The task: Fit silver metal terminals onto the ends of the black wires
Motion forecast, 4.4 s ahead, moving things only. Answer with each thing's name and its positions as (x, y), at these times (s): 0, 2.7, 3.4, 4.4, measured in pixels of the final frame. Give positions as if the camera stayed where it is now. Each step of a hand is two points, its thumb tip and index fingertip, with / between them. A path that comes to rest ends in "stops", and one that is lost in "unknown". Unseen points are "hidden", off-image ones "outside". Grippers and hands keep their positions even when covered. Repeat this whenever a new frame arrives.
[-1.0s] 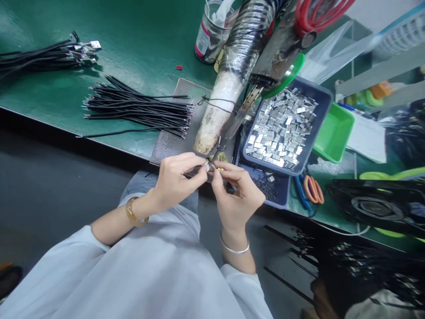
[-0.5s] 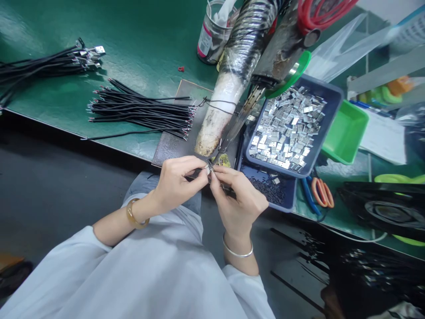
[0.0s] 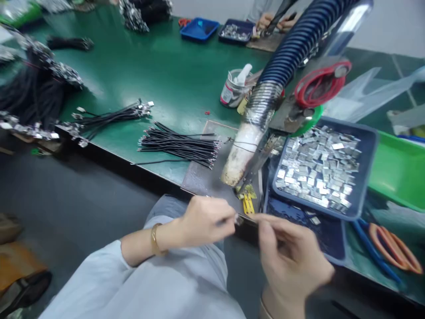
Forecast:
black wire: (222, 222) (209, 211) (217, 205) (216, 193)
silver metal terminal: hidden hidden (245, 211) (244, 195)
left hand: (231, 219)/(230, 228) (241, 214)/(231, 216) (240, 215)/(236, 217) (236, 196)/(237, 204)

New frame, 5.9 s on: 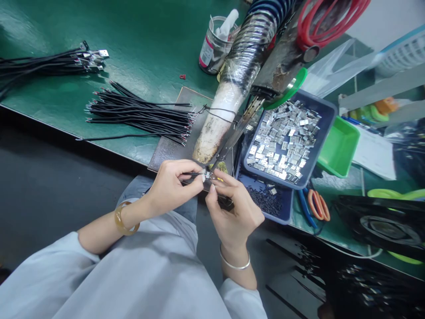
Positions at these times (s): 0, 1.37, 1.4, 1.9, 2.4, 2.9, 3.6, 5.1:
black wire: (185, 178) (181, 178) (181, 178) (181, 180) (182, 178) (183, 178) (184, 195) (179, 182)
silver metal terminal: (209, 176) (210, 175) (210, 175) (210, 175) (210, 176) (209, 177) (210, 189) (208, 182)
left hand: (201, 175)/(206, 181) (201, 174)/(206, 178) (201, 174)/(205, 179) (200, 174)/(206, 180) (201, 175)/(205, 183) (203, 174)/(207, 181) (201, 187)/(208, 193) (205, 185)/(203, 187)
right hand: (211, 184)/(210, 191) (212, 182)/(211, 190) (212, 182)/(211, 190) (212, 181)/(210, 186) (210, 181)/(210, 189) (210, 183)/(208, 189) (216, 186)/(217, 191) (230, 195)/(233, 196)

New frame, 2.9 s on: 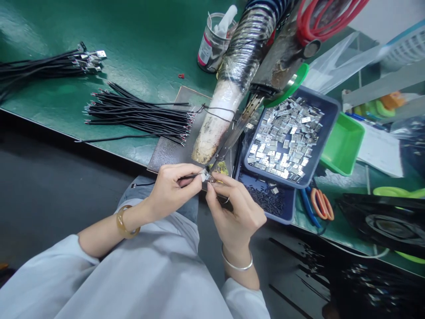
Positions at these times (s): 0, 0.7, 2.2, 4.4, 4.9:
black wire: (183, 179) (184, 197) (178, 183) (50, 40) hidden
silver metal terminal: (209, 177) (209, 189) (208, 182) hidden hidden
left hand: (203, 175)/(207, 181) (201, 188)/(208, 194) (204, 186)/(202, 188) (93, 68)/(75, 53) (158, 136)/(157, 139)
right hand: (209, 183)/(208, 190) (215, 186)/(217, 192) (230, 196)/(233, 196) (269, 185)/(271, 196) unknown

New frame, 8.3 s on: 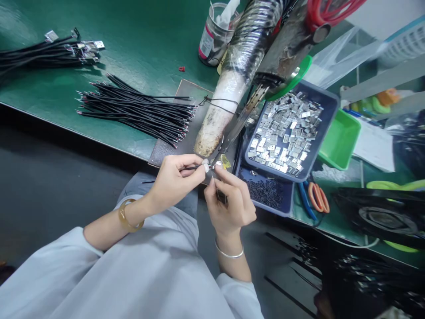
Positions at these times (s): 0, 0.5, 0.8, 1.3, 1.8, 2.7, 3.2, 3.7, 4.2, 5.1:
black wire: (184, 169) (184, 174) (186, 170) (186, 167) (186, 169) (186, 171) (187, 172) (186, 174) (180, 181) (174, 192)
silver metal terminal: (212, 170) (214, 175) (212, 171) (212, 171) (213, 171) (212, 170) (213, 171) (211, 173) (210, 181) (208, 198)
left hand: (208, 169)/(208, 176) (207, 175)/(212, 181) (206, 171)/(212, 174) (205, 171)/(214, 173) (205, 169)/(213, 174) (204, 169)/(212, 177) (203, 169)/(208, 178) (202, 173)/(210, 178) (210, 185)/(198, 189) (201, 199)/(196, 201)
right hand: (210, 178)/(208, 186) (215, 179)/(214, 182) (214, 177)/(214, 182) (214, 178)/(215, 184) (213, 177)/(214, 184) (213, 174)/(213, 181) (214, 176)/(215, 186) (213, 178)/(212, 185) (211, 186)/(211, 192) (274, 192)/(264, 192)

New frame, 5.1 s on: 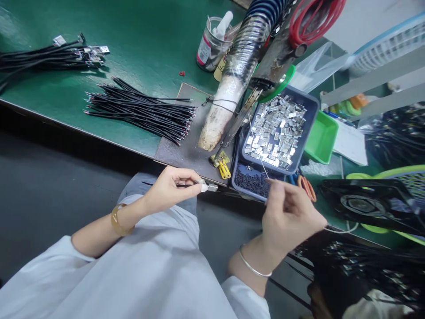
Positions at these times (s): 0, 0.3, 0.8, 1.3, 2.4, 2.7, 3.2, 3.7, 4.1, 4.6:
black wire: (181, 184) (187, 180) (190, 177) (194, 181) (185, 174) (190, 168) (190, 167) (166, 177) (200, 210) (199, 203)
silver metal terminal: (212, 188) (215, 187) (219, 168) (222, 172) (214, 174) (214, 167) (214, 165) hidden hidden hidden
thin silver solder wire: (262, 163) (250, 168) (247, 155) (225, 156) (220, 162) (218, 164) (218, 164) (220, 166) (222, 169) (224, 172)
left hand: (207, 189)/(201, 192) (212, 184)/(204, 190) (212, 175)/(204, 178) (207, 178)/(205, 188) (203, 171)/(210, 177) (205, 164)/(211, 168) (206, 164)/(211, 169) (207, 204)/(203, 214) (203, 244)/(196, 252) (210, 191)/(207, 195)
right hand: (270, 180)/(261, 182) (250, 166)/(250, 176) (258, 178)/(262, 181) (225, 173)/(217, 184) (228, 180)/(231, 178) (217, 170)/(219, 176) (217, 170)/(218, 175) (228, 180)/(230, 187) (201, 196)/(207, 209) (205, 197)/(207, 208)

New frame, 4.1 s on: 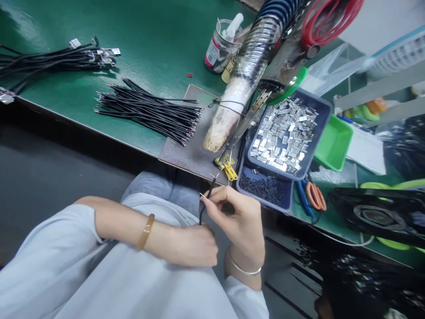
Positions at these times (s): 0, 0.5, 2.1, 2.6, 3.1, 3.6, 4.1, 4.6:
black wire: (203, 211) (201, 204) (186, 177) (191, 174) (196, 180) stops
silver metal terminal: hidden hidden hidden (297, 161) (223, 175) stops
thin silver solder wire: (226, 171) (228, 174) hidden hidden (235, 155) (231, 161) (229, 161) (228, 163)
left hand: (204, 245)/(197, 253) (213, 192)/(210, 196) (217, 183)/(209, 180) (224, 178)/(209, 177) (224, 184)/(218, 186) (218, 181)/(219, 184) stops

